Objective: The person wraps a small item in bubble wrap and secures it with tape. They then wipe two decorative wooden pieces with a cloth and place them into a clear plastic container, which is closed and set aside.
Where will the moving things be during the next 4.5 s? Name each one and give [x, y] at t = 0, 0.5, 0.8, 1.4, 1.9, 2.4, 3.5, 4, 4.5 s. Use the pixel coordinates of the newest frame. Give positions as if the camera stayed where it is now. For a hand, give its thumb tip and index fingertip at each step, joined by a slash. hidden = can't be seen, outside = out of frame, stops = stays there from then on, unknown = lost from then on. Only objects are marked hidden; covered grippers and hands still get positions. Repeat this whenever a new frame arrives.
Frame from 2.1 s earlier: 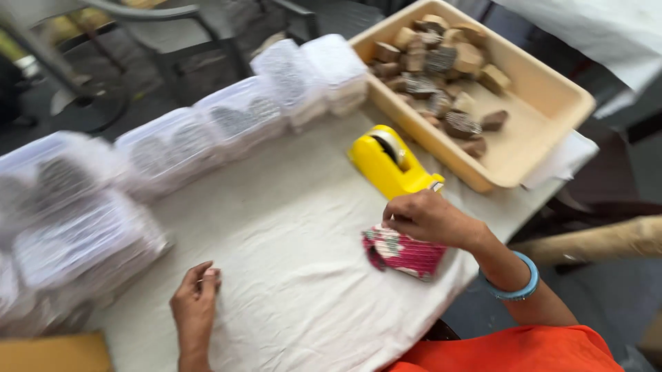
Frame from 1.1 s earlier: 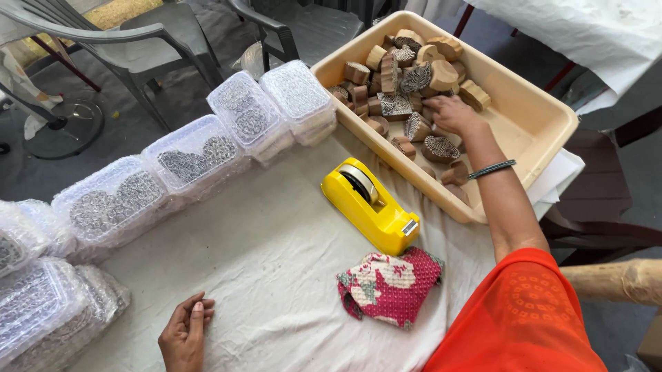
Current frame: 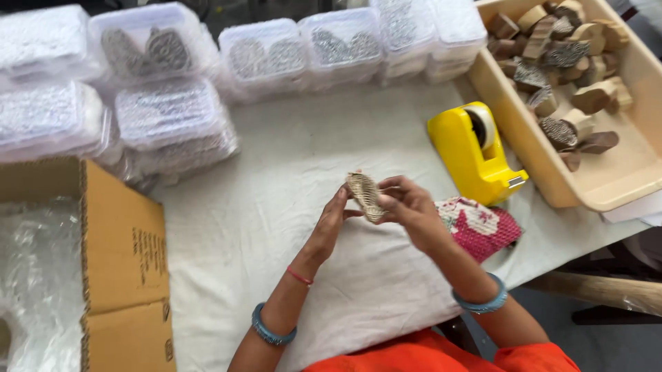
pink and white patterned cloth: [478, 227] [447, 228] [453, 213] [637, 238] [483, 176] [638, 238] [336, 189] [373, 188] [348, 182]
narrow leaf-shaped carved wooden block: [365, 196] [328, 210] [341, 208] [433, 177] [414, 195] [384, 197] [309, 176] [352, 174] [345, 161]
left hand: [341, 188]/[358, 172] [314, 187]/[339, 192] [330, 186]/[355, 191] [429, 153]/[451, 162] [397, 172]/[420, 181] [364, 168]/[400, 174] [286, 165]/[303, 150] [334, 169]/[341, 162] [346, 180]/[334, 157]
right hand: [382, 197]/[377, 187] [442, 248]/[451, 211] [459, 224]/[457, 201] [608, 238]/[608, 223] [425, 158]/[426, 152] outside [320, 199]/[324, 174] [374, 161]/[367, 168] [349, 193]/[341, 174]

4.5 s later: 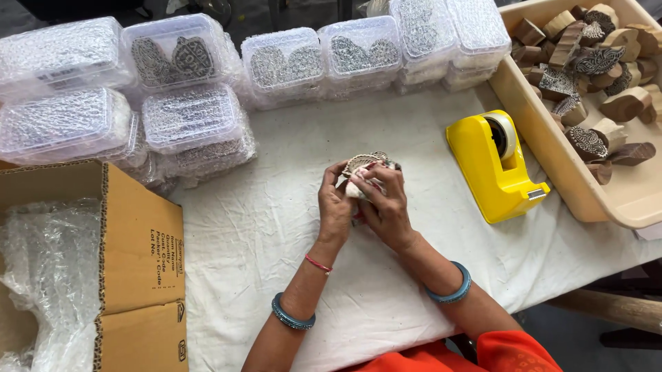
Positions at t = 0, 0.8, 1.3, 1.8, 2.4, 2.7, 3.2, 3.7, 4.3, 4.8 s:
pink and white patterned cloth: [364, 186] [405, 167] [398, 182] [373, 187] [387, 194] [393, 188] [381, 188] [385, 182] [366, 193] [385, 198]
narrow leaf-shaped carved wooden block: [362, 165] [356, 163] [385, 189] [353, 186] [367, 192] [376, 196] [360, 192] [374, 205] [355, 181] [363, 197]
left hand: [362, 184]/[351, 161] [345, 178]/[342, 159] [385, 208]/[378, 171] [359, 199]/[337, 157] [397, 220]/[348, 154] [398, 222]/[370, 165] [382, 212]/[355, 160] [392, 224]/[374, 168] [375, 211]/[339, 153] [388, 228]/[363, 163]
right hand: [364, 197]/[357, 177] [417, 152]/[413, 141] [401, 155]/[389, 155] [376, 177]/[374, 165] [379, 174]/[367, 169] [388, 166]/[380, 164] [388, 176]/[389, 158] [387, 180]/[382, 166] [368, 201]/[357, 189] [380, 171]/[364, 166]

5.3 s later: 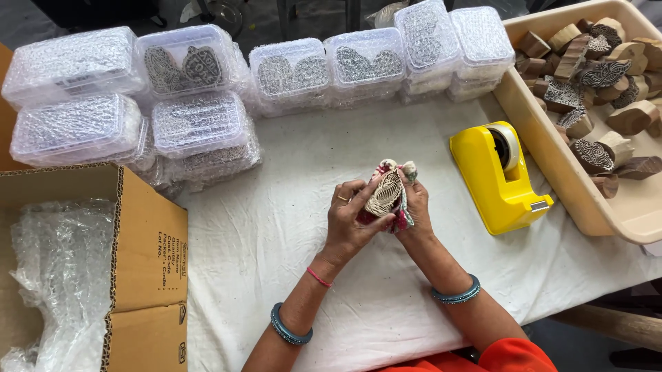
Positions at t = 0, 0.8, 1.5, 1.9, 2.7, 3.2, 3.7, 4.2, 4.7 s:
pink and white patterned cloth: [399, 196] [366, 213] [372, 208] [338, 228] [386, 200] [412, 190] [374, 218] [388, 194] [394, 186]
narrow leaf-shaped carved wooden block: [384, 193] [341, 185] [353, 207] [325, 187] [371, 189] [389, 201] [358, 186] [372, 190] [378, 191]
left hand: [395, 223]/[378, 178] [326, 178]/[337, 165] [341, 186]/[359, 186] [307, 177]/[319, 178] [361, 194]/[364, 178] [402, 217]/[373, 177] [366, 198]/[357, 173] [364, 198]/[365, 174] [377, 206]/[370, 179]
right hand: [402, 171]/[387, 171] [370, 195]/[365, 190] [368, 208]/[365, 197] [340, 251]/[333, 245] [403, 176]/[389, 169] [410, 173]/[396, 183] [376, 193]/[369, 198] [389, 178]/[391, 169] [395, 184]/[394, 166]

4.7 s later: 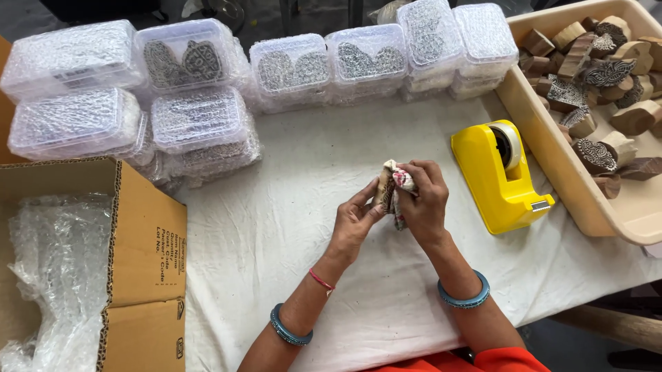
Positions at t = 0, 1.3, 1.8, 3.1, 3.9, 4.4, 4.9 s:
pink and white patterned cloth: [400, 186] [421, 207] [412, 214] [427, 216] [411, 224] [397, 237] [350, 211]
narrow leaf-shaped carved wooden block: [384, 190] [422, 153] [398, 160] [434, 166] stops
round peacock-carved wooden block: [636, 117] [636, 117] [636, 117] [643, 113] [412, 176] [347, 212] [341, 216]
left hand: [382, 205]/[376, 178] [416, 232]/[407, 199] [389, 219]/[388, 188] [373, 218]/[386, 201] [359, 196]/[372, 177] [324, 185]/[361, 178] [329, 189]/[359, 187]
right hand: [401, 183]/[400, 165] [417, 169]/[433, 146] [404, 168]/[406, 154] [636, 123]/outside [423, 198]/[428, 183] [407, 270]/[400, 233] [335, 235]/[345, 215]

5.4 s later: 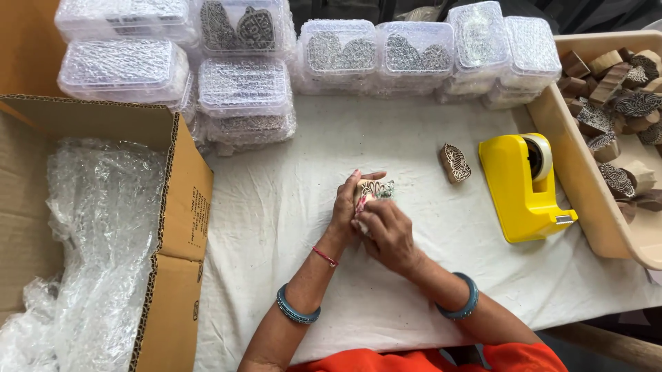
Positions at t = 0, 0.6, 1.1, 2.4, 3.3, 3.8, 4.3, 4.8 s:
pink and white patterned cloth: [372, 202] [386, 196] [414, 194] [368, 217] [380, 219] [382, 214] [392, 210] [394, 208]
round peacock-carved wooden block: [366, 193] [367, 201] [365, 198] [364, 194] [360, 186] [375, 179] [382, 172] [387, 174]
left hand: [355, 171]/[382, 173] [357, 174]/[385, 172] [353, 172]/[383, 172] [350, 172]/[377, 180] [331, 170]/[363, 169] [354, 173]/[364, 158] [363, 178]/[365, 160] [378, 189]/[370, 158]
right hand: [356, 222]/[362, 214] [379, 198]/[385, 189] [413, 187]/[419, 177] [362, 235]/[356, 224] [376, 210]/[379, 200] [390, 195]/[389, 173] [392, 194]/[399, 180] [400, 188]/[400, 173]

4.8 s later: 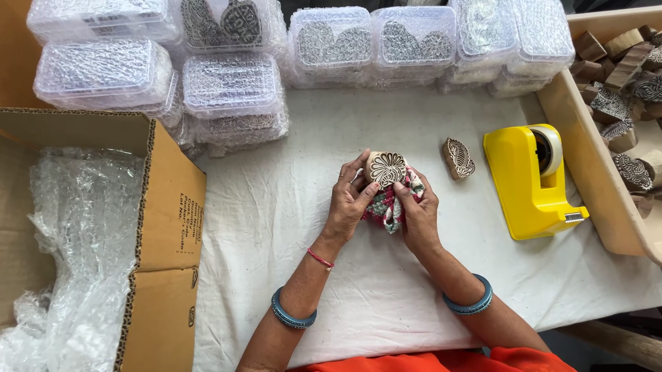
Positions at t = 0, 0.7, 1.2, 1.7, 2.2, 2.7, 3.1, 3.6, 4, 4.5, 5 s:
pink and white patterned cloth: [394, 204] [384, 214] [394, 177] [390, 181] [400, 203] [391, 210] [407, 190] [410, 190] [404, 208] [412, 219] [396, 212]
round peacock-carved wooden block: [386, 169] [384, 167] [378, 174] [379, 181] [380, 182] [374, 182] [373, 190] [375, 198] [378, 217] [382, 224] [371, 201]
left hand: [378, 184]/[369, 152] [376, 183]/[369, 152] [376, 185]/[367, 156] [382, 189]/[378, 166] [365, 176]/[367, 164] [354, 168]/[375, 153] [346, 167]/[378, 163] [350, 170]/[387, 178] [368, 174]/[389, 180] [387, 188]/[395, 184] [360, 171]/[381, 168]
right hand: [401, 182]/[401, 166] [387, 193]/[381, 187] [401, 188]/[404, 169] [399, 189]/[398, 171] [403, 181]/[396, 171] [395, 188]/[391, 188] [408, 183]/[413, 173] [409, 180]/[410, 167] [394, 190]/[384, 189] [389, 202]/[380, 193] [395, 189]/[386, 178]

